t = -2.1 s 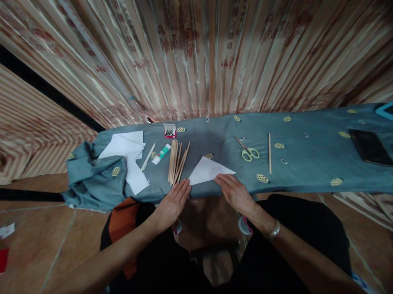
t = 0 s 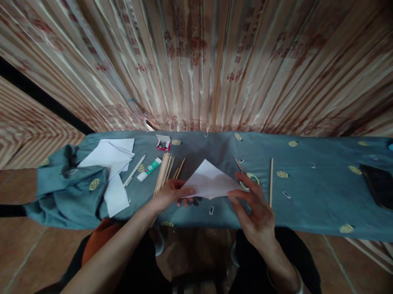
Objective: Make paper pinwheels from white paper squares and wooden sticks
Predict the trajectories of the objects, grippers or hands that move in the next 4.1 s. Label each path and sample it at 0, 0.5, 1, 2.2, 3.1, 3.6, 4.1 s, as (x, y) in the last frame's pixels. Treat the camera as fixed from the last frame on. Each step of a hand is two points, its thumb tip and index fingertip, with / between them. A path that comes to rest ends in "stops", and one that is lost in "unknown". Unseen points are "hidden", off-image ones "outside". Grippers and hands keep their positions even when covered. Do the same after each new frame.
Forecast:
creased white paper square: (208, 180) (204, 164) (202, 157) (187, 157) (197, 156) stops
green-handled scissors: (245, 175) (246, 175) (244, 174) (222, 194) (216, 197) stops
left hand: (197, 189)/(195, 194) (189, 163)/(186, 164) (189, 159)/(185, 158) (176, 161)/(174, 160) (184, 161)/(182, 161) stops
right hand: (234, 199)/(228, 196) (252, 180)/(253, 173) (246, 180)/(247, 173) (222, 199)/(212, 191) (214, 204)/(205, 196) stops

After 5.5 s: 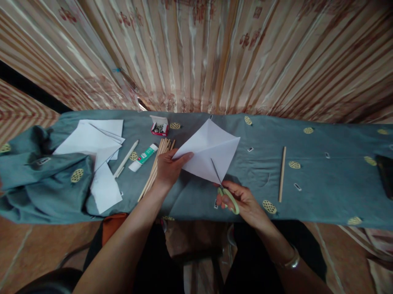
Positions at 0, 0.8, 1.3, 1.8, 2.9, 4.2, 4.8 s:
creased white paper square: (208, 149) (210, 151) (210, 152) (210, 152) (219, 177) (185, 139) (198, 145)
green-handled scissors: (223, 189) (223, 188) (223, 188) (223, 188) (255, 175) (218, 197) (219, 196)
left hand: (194, 154)/(190, 154) (197, 157)/(193, 155) (197, 157)/(193, 155) (197, 157)/(194, 156) (205, 165)/(201, 154) (194, 150)/(186, 147) (203, 157)/(196, 154)
right hand: (218, 197)/(214, 188) (218, 195)/(215, 193) (217, 195)/(215, 194) (218, 195)/(217, 193) (243, 181)/(248, 170) (211, 208)/(207, 202) (212, 206)/(209, 199)

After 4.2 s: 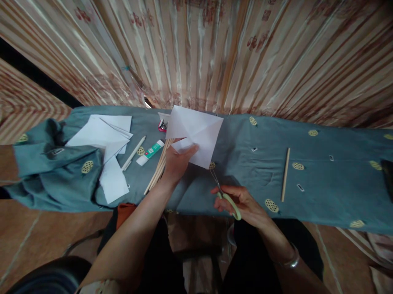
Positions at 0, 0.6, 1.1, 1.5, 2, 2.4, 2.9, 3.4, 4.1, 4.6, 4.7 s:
creased white paper square: (192, 136) (204, 142) (204, 142) (202, 141) (205, 143) (205, 142) (209, 144) (211, 145) (213, 149) stops
green-handled scissors: (222, 193) (223, 192) (222, 191) (222, 190) (222, 191) (223, 189) (224, 189) (224, 187) stops
left hand: (200, 146)/(192, 143) (209, 153)/(202, 150) (209, 153)/(202, 149) (208, 152)/(202, 149) (210, 154)/(204, 149) (206, 153)/(199, 147) (208, 157)/(203, 151) (210, 159)/(205, 153) (213, 161)/(206, 153) stops
right hand: (216, 202)/(211, 197) (216, 200)/(213, 195) (216, 200)/(212, 194) (215, 200)/(213, 194) (215, 200)/(213, 193) (216, 200)/(214, 192) (216, 198)/(214, 191) (217, 197)/(213, 189) (217, 195)/(213, 190) (217, 196)/(217, 195) (216, 196)/(217, 195)

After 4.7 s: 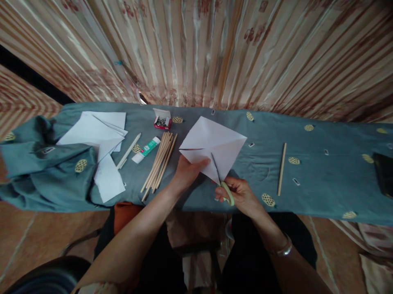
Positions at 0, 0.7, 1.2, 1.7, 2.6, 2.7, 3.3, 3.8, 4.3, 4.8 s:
creased white paper square: (211, 147) (211, 148) (202, 138) (218, 162) (217, 146) (214, 147) (191, 129) (199, 134) stops
green-handled scissors: (222, 181) (221, 181) (222, 186) (268, 161) (251, 156) (251, 156) (222, 186) (219, 185) stops
left hand: (211, 160)/(205, 152) (212, 160)/(205, 153) (202, 151)/(194, 142) (209, 169)/(206, 165) (217, 159)/(214, 154) (213, 156)/(210, 152) (177, 136)/(181, 131) (184, 141)/(189, 136) stops
right hand: (213, 192)/(214, 191) (214, 188)/(215, 190) (219, 200)/(215, 193) (266, 163)/(248, 158) (236, 159)/(240, 158) (234, 161)/(238, 157) (219, 191)/(211, 188) (213, 193)/(208, 189) stops

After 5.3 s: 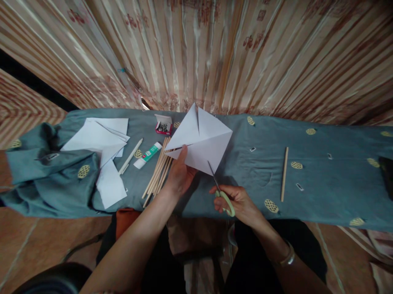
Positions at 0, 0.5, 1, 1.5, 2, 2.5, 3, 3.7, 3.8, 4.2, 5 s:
creased white paper square: (200, 140) (205, 144) (204, 143) (204, 143) (209, 147) (208, 147) (210, 149) (211, 150) (211, 151) (211, 151) (195, 142)
green-handled scissors: (219, 190) (221, 190) (221, 190) (220, 189) (221, 187) (221, 187) (221, 187) (222, 187) (222, 186) (222, 186) (229, 199)
left hand: (185, 147)/(191, 143) (190, 150)/(195, 146) (190, 149)/(194, 145) (189, 150)/(194, 145) (194, 153)/(200, 150) (193, 153)/(199, 151) (196, 154)/(201, 153) (196, 155)/(201, 154) (196, 155)/(201, 154) (196, 155)/(201, 154) (182, 146)/(181, 139)
right hand: (211, 201)/(210, 196) (215, 199)/(211, 194) (212, 198)/(210, 195) (211, 197)/(211, 194) (214, 194)/(211, 191) (211, 196)/(211, 191) (211, 196)/(210, 187) (211, 197)/(213, 191) (211, 196)/(213, 191) (211, 195)/(213, 191) (224, 210)/(221, 203)

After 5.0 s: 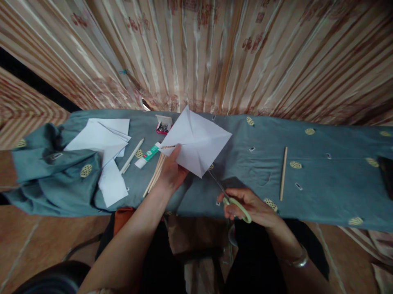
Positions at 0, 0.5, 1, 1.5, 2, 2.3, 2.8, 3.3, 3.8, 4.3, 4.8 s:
creased white paper square: (195, 142) (216, 173) (221, 160) (201, 149) (195, 141) (199, 143) (201, 143) (200, 143) (200, 142) (200, 144) (205, 146)
green-handled scissors: (228, 198) (258, 172) (252, 166) (238, 176) (218, 197) (218, 196) (218, 194) stops
left hand: (182, 145)/(181, 139) (206, 163)/(207, 160) (210, 161)/(218, 156) (209, 160)/(202, 155) (203, 154)/(195, 147) (205, 155)/(197, 150) (207, 157)/(199, 149) (205, 156)/(199, 151) (205, 155)/(198, 149) (202, 153)/(199, 151) (206, 157)/(202, 156)
right hand: (223, 208)/(220, 202) (241, 181)/(247, 167) (234, 171)/(240, 165) (231, 177)/(224, 177) (211, 206)/(208, 202) (210, 204)/(208, 201) (210, 204)/(209, 200) (208, 204)/(209, 200) (208, 203)/(209, 199) (208, 204)/(210, 199) (209, 201)/(211, 197)

